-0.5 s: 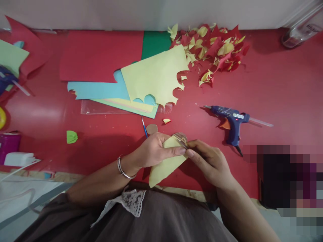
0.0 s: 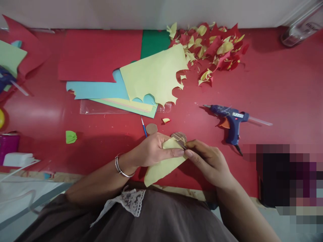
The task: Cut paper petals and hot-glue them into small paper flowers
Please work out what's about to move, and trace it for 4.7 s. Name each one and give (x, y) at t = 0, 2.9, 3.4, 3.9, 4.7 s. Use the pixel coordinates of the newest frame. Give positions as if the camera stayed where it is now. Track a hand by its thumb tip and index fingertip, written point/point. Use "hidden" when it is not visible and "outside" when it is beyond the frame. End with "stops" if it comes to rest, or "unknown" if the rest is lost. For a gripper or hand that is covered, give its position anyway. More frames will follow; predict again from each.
small yellow paper rectangle: (163, 163) (123, 134) stops
black thread snips: (185, 147) (199, 136) (199, 137) (199, 136) (202, 133)
thin yellow paper strip: (179, 139) (155, 125) (155, 125) (155, 120) (157, 111)
right hand: (184, 151)/(184, 154) (191, 139)/(196, 135) (191, 139)/(196, 135) (190, 140)/(197, 135) (196, 136)/(204, 133)

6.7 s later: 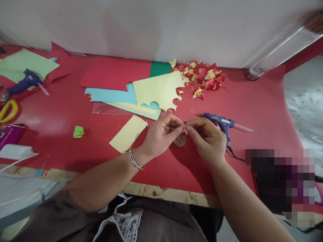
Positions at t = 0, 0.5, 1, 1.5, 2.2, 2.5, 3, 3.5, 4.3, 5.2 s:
thin yellow paper strip: (185, 124) (184, 127) (185, 127) (185, 125) (185, 130) (185, 131) (173, 129) (153, 102) (149, 98) (164, 108)
thin blue paintbrush: (148, 128) (148, 128) (148, 128) (148, 128) (148, 128) (148, 128) (148, 128) (148, 128) (159, 139) (176, 128)
left hand: (187, 128)/(182, 128) (186, 129)/(182, 127) (184, 132)/(179, 127) (186, 130)/(177, 127) (192, 133)/(179, 131) (189, 135)/(180, 130) (188, 133)/(181, 128) (156, 103)/(149, 100) (154, 99)/(145, 98) (169, 110)/(163, 104)
right hand: (186, 127)/(187, 127) (185, 127)/(189, 128) (188, 125)/(191, 127) (190, 124)/(189, 129) (186, 128)/(187, 131) (188, 127)/(189, 131) (186, 127)/(188, 132) (159, 145)/(159, 146) (170, 148)/(170, 149) (170, 138)/(170, 139)

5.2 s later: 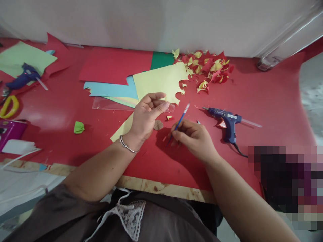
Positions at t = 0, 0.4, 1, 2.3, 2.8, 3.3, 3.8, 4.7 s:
thin yellow paper strip: (166, 101) (178, 113) (182, 123) (181, 127) (178, 126) (177, 124) (176, 122) (174, 122)
thin blue paintbrush: (179, 124) (207, 109) (204, 109) (202, 112) (204, 116) (206, 116) (205, 119) (206, 119)
left hand: (171, 104)/(165, 97) (184, 117)/(177, 113) (185, 112)/(180, 120) (184, 122)/(188, 119) (182, 123)/(181, 120) (181, 116)/(182, 115) (181, 124)/(175, 119) (180, 122)/(175, 117)
right hand: (172, 133)/(172, 134) (200, 110)/(202, 115) (197, 110)/(199, 118) (194, 112)/(194, 122) (190, 114)/(190, 127) stops

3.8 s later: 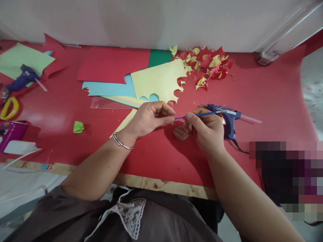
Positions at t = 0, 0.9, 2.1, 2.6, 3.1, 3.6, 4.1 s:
thin yellow paper strip: (174, 120) (172, 120) (167, 107) (170, 110) (176, 121) (178, 120) (179, 117)
thin blue paintbrush: (201, 115) (203, 115) (196, 117) (161, 133) stops
left hand: (179, 121)/(173, 116) (178, 120)/(173, 115) (170, 110)/(162, 106) (174, 113)/(167, 110) (179, 125)/(174, 114) (180, 122)/(175, 111) (182, 119)/(175, 111)
right hand: (186, 113)/(187, 125) (186, 113)/(187, 125) (182, 118)/(188, 132) (179, 119)/(185, 128) (178, 122)/(176, 122) (180, 122)/(179, 123) (182, 120)/(181, 121)

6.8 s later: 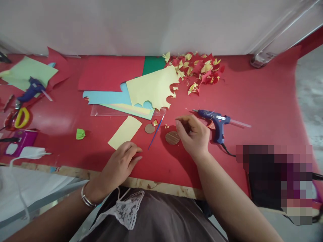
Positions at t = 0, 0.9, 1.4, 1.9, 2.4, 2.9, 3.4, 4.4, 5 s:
small red and yellow folded paper petal: (155, 123) (159, 124) (173, 113) (168, 115) (166, 118) (165, 120) (165, 120) (165, 123) (164, 123)
left hand: (139, 154)/(141, 154) (181, 82)/(185, 80) (172, 112)/(171, 115) (167, 112)/(168, 116) (165, 114)/(167, 119) (165, 116)/(165, 122) (166, 117)/(165, 123) (164, 127)/(168, 124) (162, 123)/(164, 121)
right hand: (178, 123)/(175, 123) (164, 123)/(165, 127) (180, 117)/(178, 120) (174, 120)/(172, 121) (172, 122)/(171, 124) (170, 123)/(168, 126) (170, 124)/(168, 126) (170, 125)/(168, 126) (169, 127)/(166, 127)

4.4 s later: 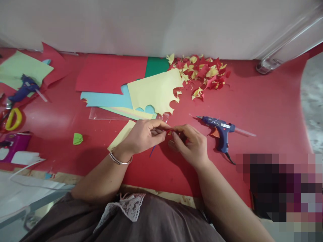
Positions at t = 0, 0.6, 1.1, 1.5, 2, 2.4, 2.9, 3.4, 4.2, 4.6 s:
small red and yellow folded paper petal: (169, 132) (168, 131) (165, 134) (160, 141) (160, 142) (165, 134) stops
left hand: (167, 135)/(172, 132) (166, 131)/(168, 129) (165, 130)/(161, 133) (164, 136)/(159, 139) (164, 137)/(165, 129) (163, 134)/(161, 133) (165, 137)/(164, 136) (163, 135)/(163, 135) (164, 132)/(162, 118) (167, 135)/(164, 122)
right hand: (174, 133)/(171, 133) (172, 135)/(169, 134) (171, 138)/(168, 136) (169, 142)/(159, 137) (167, 143)/(161, 140) (170, 139)/(167, 138) stops

